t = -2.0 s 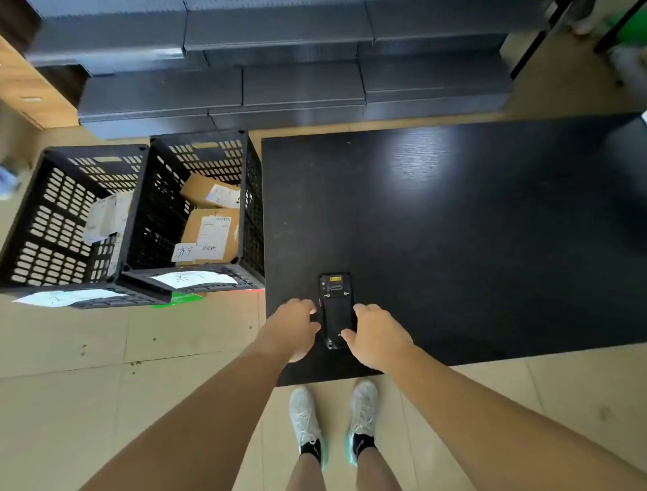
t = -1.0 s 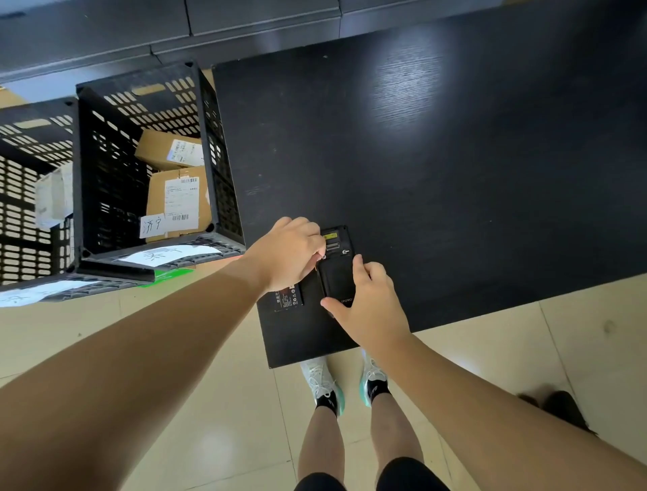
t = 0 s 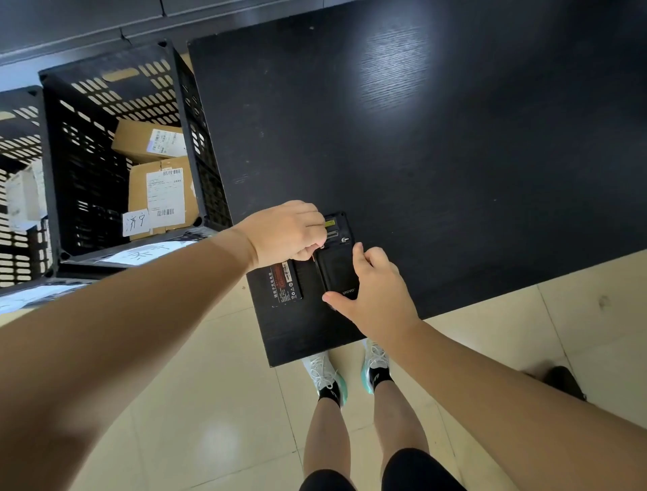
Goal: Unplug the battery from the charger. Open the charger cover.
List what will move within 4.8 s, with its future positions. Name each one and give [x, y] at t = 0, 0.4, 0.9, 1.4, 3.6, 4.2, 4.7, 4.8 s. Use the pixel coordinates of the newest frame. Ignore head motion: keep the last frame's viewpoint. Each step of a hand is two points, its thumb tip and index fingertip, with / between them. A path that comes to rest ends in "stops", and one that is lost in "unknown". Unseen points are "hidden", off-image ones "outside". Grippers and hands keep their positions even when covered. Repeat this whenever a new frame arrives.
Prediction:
left hand: [314, 235]/[309, 243] [304, 235]/[308, 244] [312, 228]/[309, 236] [325, 258]/[312, 234] [365, 267]/[302, 249] [368, 297]/[309, 254] stops
right hand: [325, 287]/[358, 234] [325, 289]/[358, 235] [326, 290]/[358, 237] [355, 263]/[366, 233] [350, 231]/[341, 236] [345, 253]/[337, 238] stops

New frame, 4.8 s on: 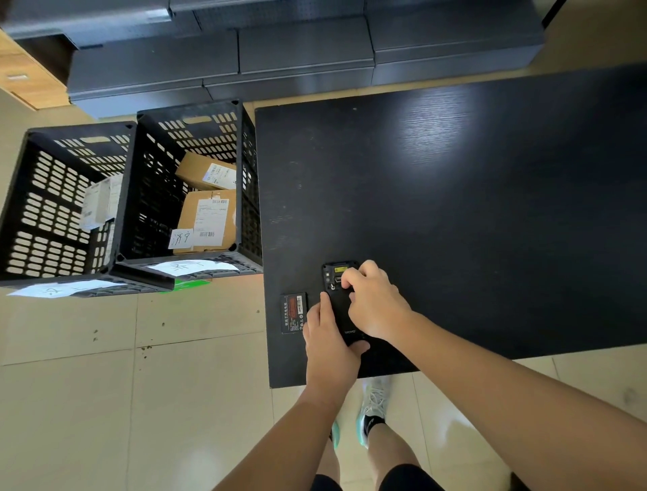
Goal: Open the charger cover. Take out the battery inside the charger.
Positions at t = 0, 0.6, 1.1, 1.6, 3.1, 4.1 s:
black battery cover: [342, 311] [344, 310] [357, 295] [408, 303] [409, 312] [409, 312]
left hand: [363, 340]/[321, 293] [345, 323]/[331, 296] [346, 308]/[338, 276] [403, 322]/[389, 291] [331, 343]/[321, 319] [332, 325]/[331, 318]
right hand: [356, 297]/[343, 283] [363, 297]/[365, 287] [373, 294]/[376, 284] [417, 305]/[426, 291] [361, 339]/[366, 317] [361, 322]/[361, 315]

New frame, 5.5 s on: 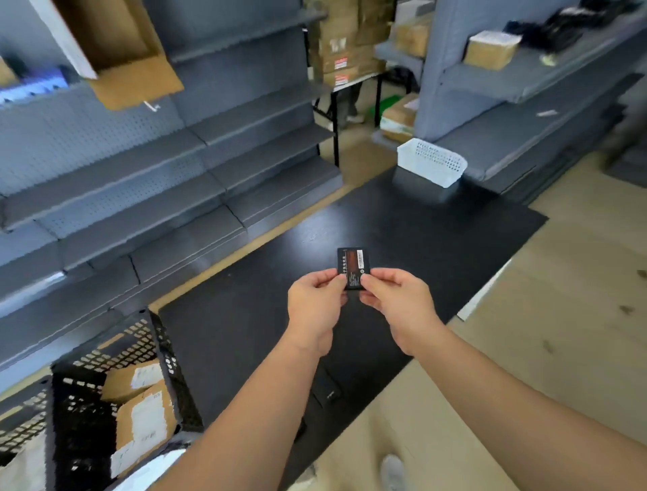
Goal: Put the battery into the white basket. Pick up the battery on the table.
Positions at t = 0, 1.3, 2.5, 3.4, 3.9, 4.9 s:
black battery with red and white label: [353, 267] outside [499, 142] [447, 167] [447, 161] hidden
left hand: [342, 277]/[343, 270] outside [501, 145]/[498, 144] [451, 168]/[449, 167] [461, 161]/[463, 161] [497, 212]/[485, 216]
right hand: [364, 279]/[370, 270] outside [506, 142]/[505, 139] [450, 167]/[454, 165] [455, 164]/[457, 166] [472, 177]/[462, 181]

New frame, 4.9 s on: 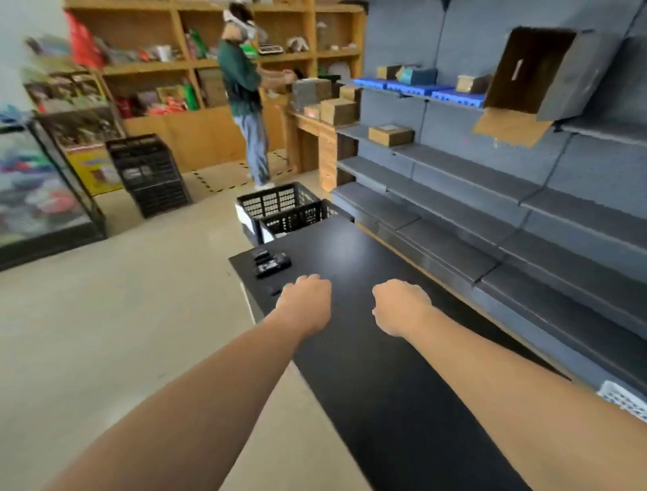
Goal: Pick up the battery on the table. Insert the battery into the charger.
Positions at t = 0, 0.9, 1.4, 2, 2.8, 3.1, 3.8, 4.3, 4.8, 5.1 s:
black battery with red and white label: [262, 256] [262, 256] [262, 256] [262, 256] [263, 254] [267, 250] [271, 267] stops
left hand: [320, 299]/[321, 296] [142, 244]/[147, 246] [182, 211]/[185, 213] [246, 241]/[249, 245] [256, 245]/[255, 243] [260, 243]/[261, 243] [264, 258]/[265, 259] stops
right hand: [384, 308]/[384, 304] [184, 237]/[182, 243] [209, 206]/[205, 209] [248, 245]/[256, 248] [261, 251]/[266, 256] [264, 245]/[271, 249] [266, 262]/[271, 266] [270, 263]/[275, 266] [268, 262]/[274, 267] [263, 265]/[272, 272]

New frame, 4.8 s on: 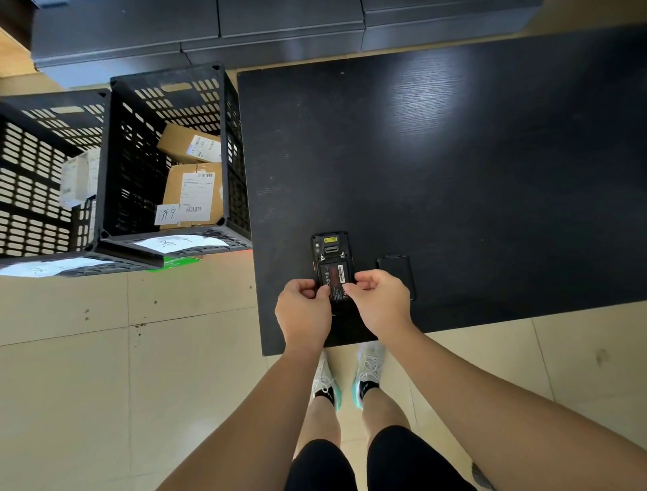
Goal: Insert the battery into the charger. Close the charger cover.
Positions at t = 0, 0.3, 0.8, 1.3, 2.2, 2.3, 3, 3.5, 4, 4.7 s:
black battery cover: [396, 276] [396, 276] [394, 275] [393, 276] [398, 275] [398, 274] [336, 276] [335, 283] stops
left hand: [324, 284]/[315, 282] [331, 293]/[316, 284] [343, 289]/[335, 281] [385, 286]/[376, 279] [391, 277]/[382, 275] [390, 274]/[384, 271] [325, 279]/[319, 273] [325, 288]/[319, 282] [324, 286]/[317, 279] [321, 267]/[307, 262]
right hand: [348, 284]/[356, 275] [347, 297]/[357, 283] [382, 282]/[385, 275] [415, 283]/[417, 276] [414, 285]/[417, 273] [413, 283]/[417, 269] [347, 277]/[351, 271] [348, 286]/[351, 280] [349, 284]/[354, 277] [344, 267]/[356, 260]

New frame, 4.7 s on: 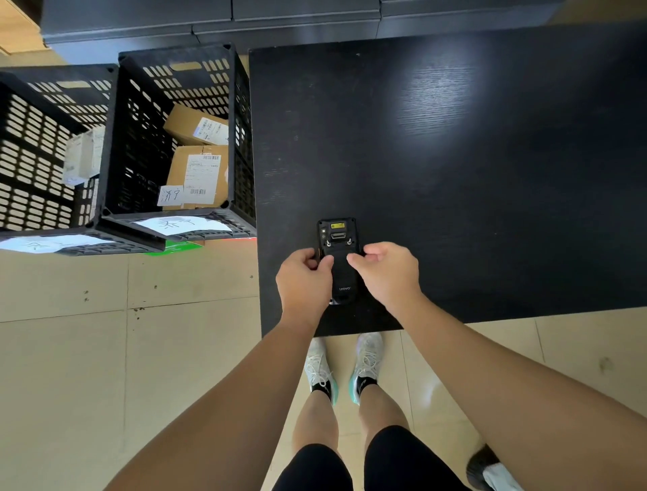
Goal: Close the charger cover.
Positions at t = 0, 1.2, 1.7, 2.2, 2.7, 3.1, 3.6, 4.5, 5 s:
left hand: [327, 252]/[313, 247] [332, 247]/[318, 243] [324, 238]/[327, 241] [323, 240]/[321, 243] [309, 243]/[317, 248] [319, 247]/[320, 250] [345, 264]/[311, 247] [356, 264]/[323, 249] [355, 263]/[325, 250]
right hand: [351, 253]/[363, 247] [342, 245]/[356, 242] [336, 249]/[357, 243] [338, 250]/[355, 244] [337, 250]/[357, 243] [337, 249]/[358, 242] [348, 248]/[361, 239] [356, 238]/[355, 241] [357, 242]/[363, 245]

